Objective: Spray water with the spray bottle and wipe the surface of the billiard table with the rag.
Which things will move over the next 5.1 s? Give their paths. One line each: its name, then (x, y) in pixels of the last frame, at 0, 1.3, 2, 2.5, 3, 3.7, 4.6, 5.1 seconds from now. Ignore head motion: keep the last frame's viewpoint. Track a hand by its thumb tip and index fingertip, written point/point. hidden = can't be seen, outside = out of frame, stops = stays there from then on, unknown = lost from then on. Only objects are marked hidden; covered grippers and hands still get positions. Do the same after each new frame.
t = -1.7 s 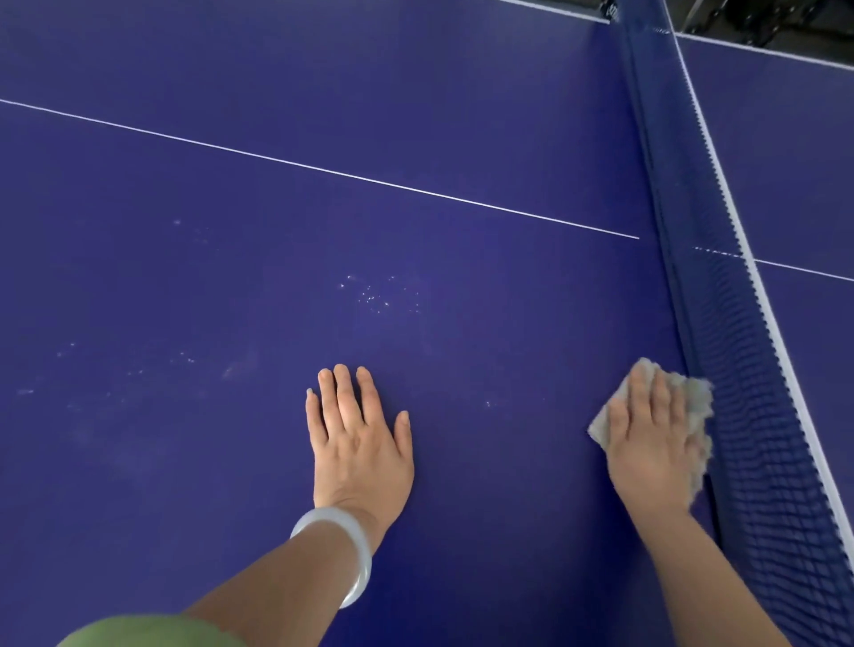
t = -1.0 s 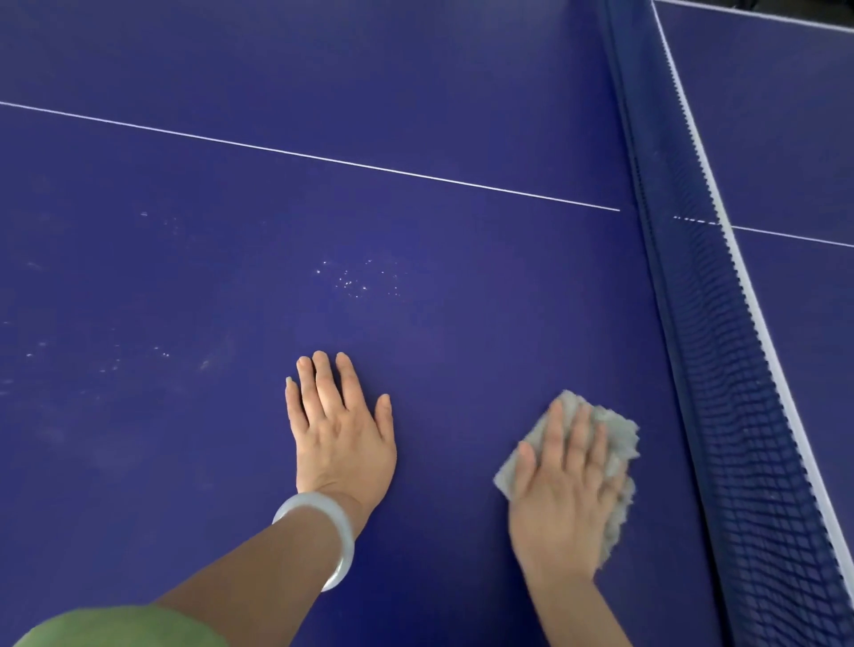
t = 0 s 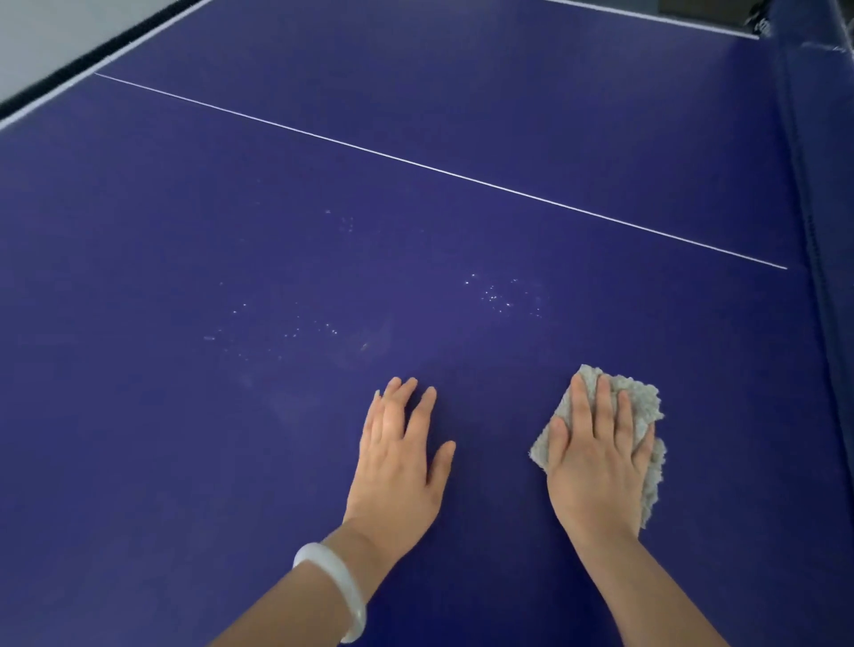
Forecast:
grey rag: (602, 439) (439, 302) (645, 503) (486, 520) (336, 523) (365, 439) (281, 476) (326, 328)
left hand: (448, 440)/(429, 390) (395, 460)/(379, 408) (393, 463)/(376, 412) (284, 489)/(278, 430) (194, 505)/(186, 447) (200, 512)/(192, 457) (153, 326)/(133, 287) (151, 321)/(143, 293)
right hand: (567, 421)/(593, 378) (400, 315)/(404, 270) (604, 472)/(654, 441) (443, 506)/(476, 449) (289, 531)/(312, 462) (334, 439)/(350, 389) (251, 458)/(304, 417) (319, 311)/(348, 274)

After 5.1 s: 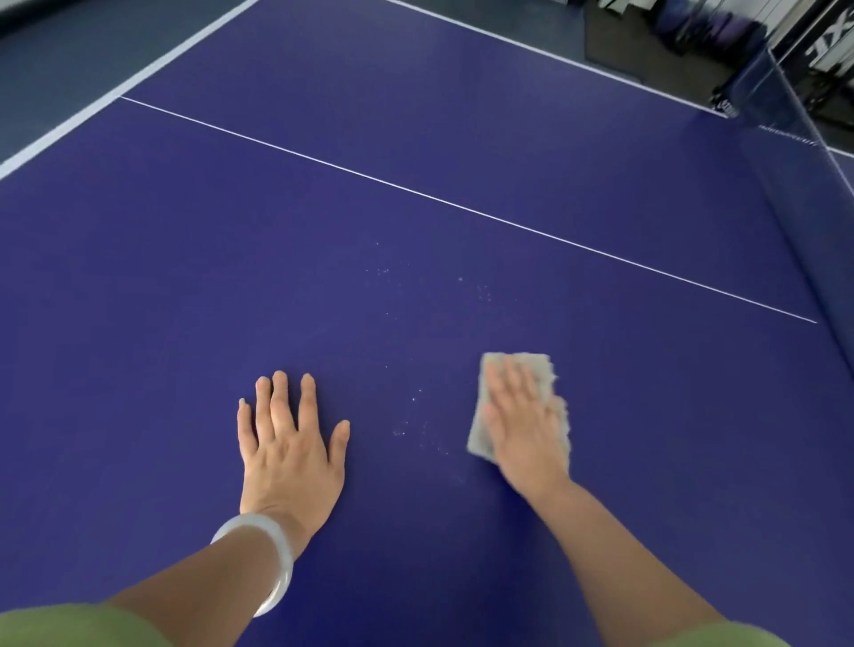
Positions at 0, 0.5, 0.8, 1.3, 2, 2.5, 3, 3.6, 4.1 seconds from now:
grey rag: (519, 410) (536, 337) (561, 332) (403, 238) (562, 334) (526, 330) (470, 331) (557, 453) (452, 433)
right hand: (511, 393)/(531, 353) (521, 322)/(530, 293) (539, 323)/(548, 294) (379, 219)/(389, 211) (530, 309)/(564, 301) (496, 312)/(524, 289) (442, 306)/(478, 297) (521, 427)/(559, 402) (416, 431)/(440, 382)

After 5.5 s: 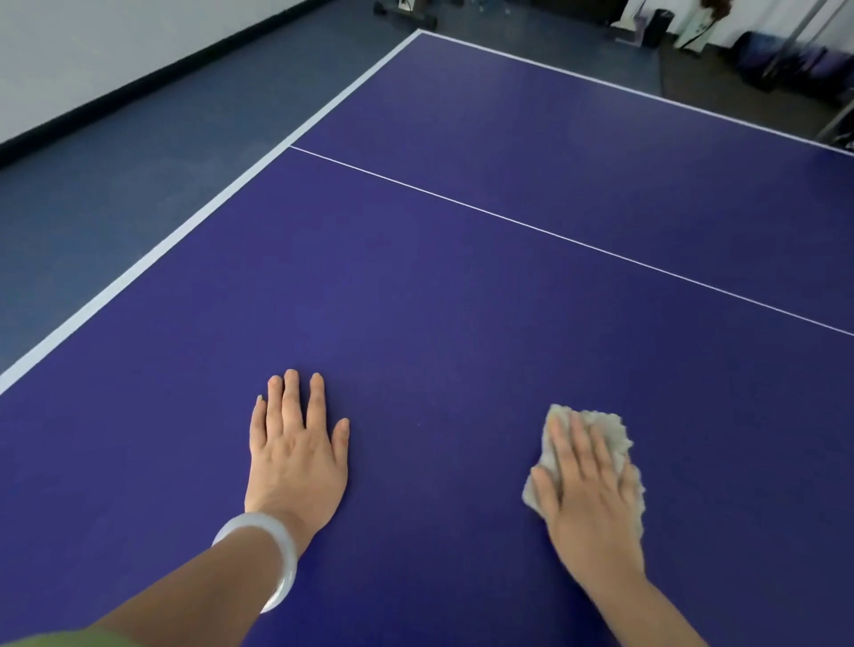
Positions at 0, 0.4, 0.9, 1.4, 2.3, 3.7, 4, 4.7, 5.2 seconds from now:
grey rag: (586, 474) (457, 423) (421, 358) (459, 292) (649, 542) (384, 590) (333, 538) (409, 383) (207, 453)
left hand: (337, 417)/(308, 376) (340, 416)/(311, 377) (337, 414)/(309, 380) (340, 411)/(310, 373) (338, 418)/(309, 374) (123, 482)/(116, 425) (98, 471)/(107, 422) (102, 473)/(115, 435) (81, 476)/(103, 423)
right hand: (548, 469)/(565, 422) (425, 445)/(418, 395) (394, 384)/(378, 341) (430, 300)/(431, 264) (627, 509)/(659, 480) (336, 570)/(394, 519) (280, 551)/(318, 483) (379, 366)/(415, 336) (166, 480)/(172, 423)

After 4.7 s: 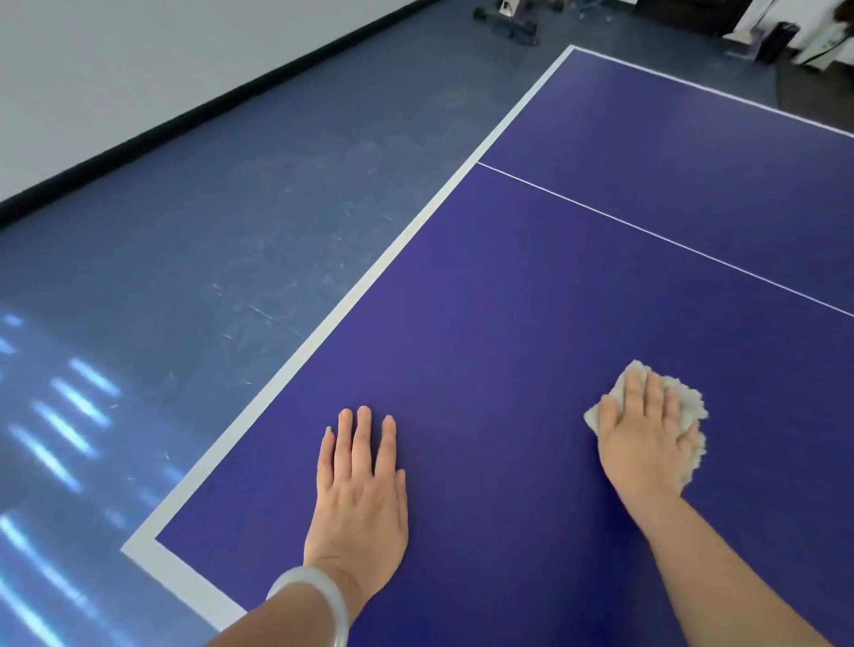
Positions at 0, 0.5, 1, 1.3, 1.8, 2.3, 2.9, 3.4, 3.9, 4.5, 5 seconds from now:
grey rag: (649, 422) (473, 465) (379, 492) (510, 524) outside outside outside outside outside outside outside
left hand: (392, 471)/(379, 433) (375, 470)/(384, 423) (253, 517)/(235, 467) (256, 512)/(228, 463) (323, 540)/(289, 474) outside/(505, 599) outside/(523, 589) outside outside outside outside
right hand: (620, 400)/(648, 373) (439, 485)/(433, 430) (334, 511)/(351, 443) (469, 517)/(497, 463) outside/(520, 600) outside outside outside outside outside outside

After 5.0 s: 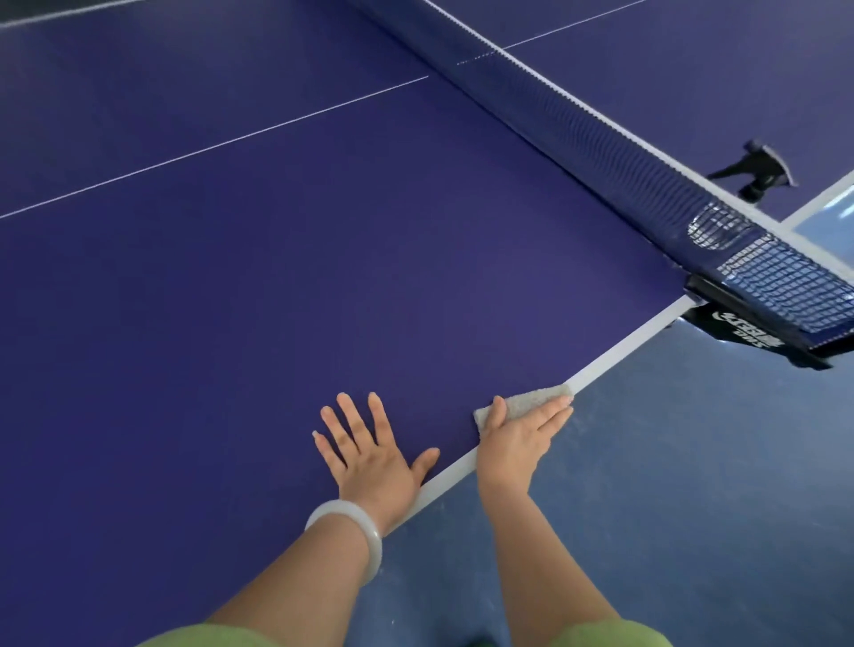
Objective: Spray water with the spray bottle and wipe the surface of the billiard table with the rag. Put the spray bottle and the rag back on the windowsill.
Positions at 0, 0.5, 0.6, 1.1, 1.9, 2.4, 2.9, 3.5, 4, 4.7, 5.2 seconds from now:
grey rag: (520, 411) (520, 471) (528, 499) (642, 598) outside outside outside outside (835, 203) (793, 197) (796, 196)
left hand: (434, 440)/(364, 395) (434, 439)/(367, 392) (434, 438)/(365, 391) (528, 485)/(499, 455) outside outside outside outside (819, 205)/(834, 202) (758, 201)/(715, 225) (754, 166)/(737, 169)
right hand: (499, 396)/(565, 399) (539, 430)/(530, 458) (540, 454)/(536, 483) (636, 551)/(650, 574) outside outside outside outside/(848, 204) (835, 205)/(775, 193) (788, 200)/(774, 198) (782, 191)/(772, 187)

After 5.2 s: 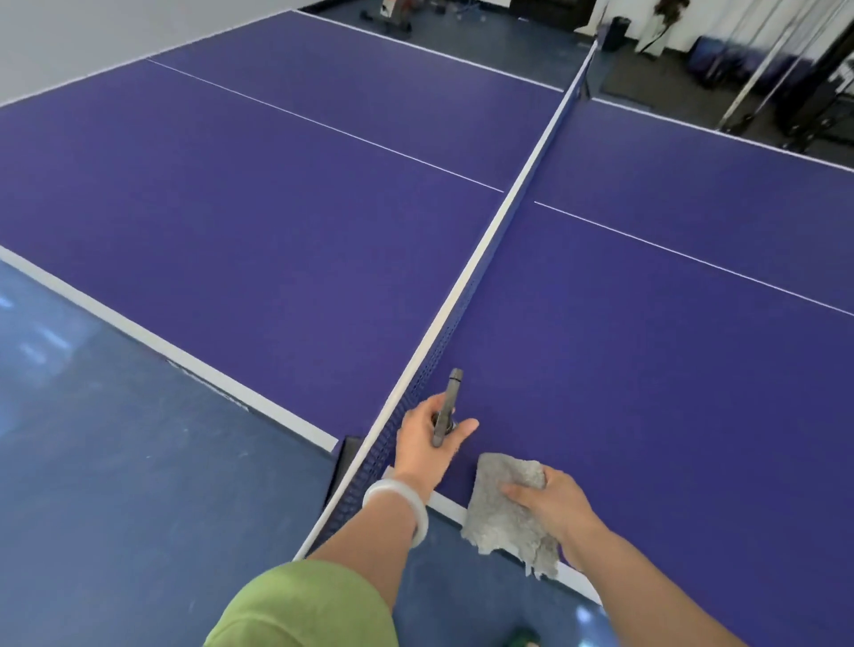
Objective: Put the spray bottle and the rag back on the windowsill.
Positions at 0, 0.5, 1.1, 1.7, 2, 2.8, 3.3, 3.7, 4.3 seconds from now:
grey rag: (508, 511) (578, 605) outside hidden hidden hidden hidden hidden hidden
clear spray bottle with black trigger: (443, 424) (472, 513) outside hidden hidden hidden hidden hidden hidden
left hand: (476, 421)/(464, 406) (512, 514)/(491, 517) outside unknown
right hand: (497, 487)/(505, 478) (571, 570)/(582, 564) outside unknown

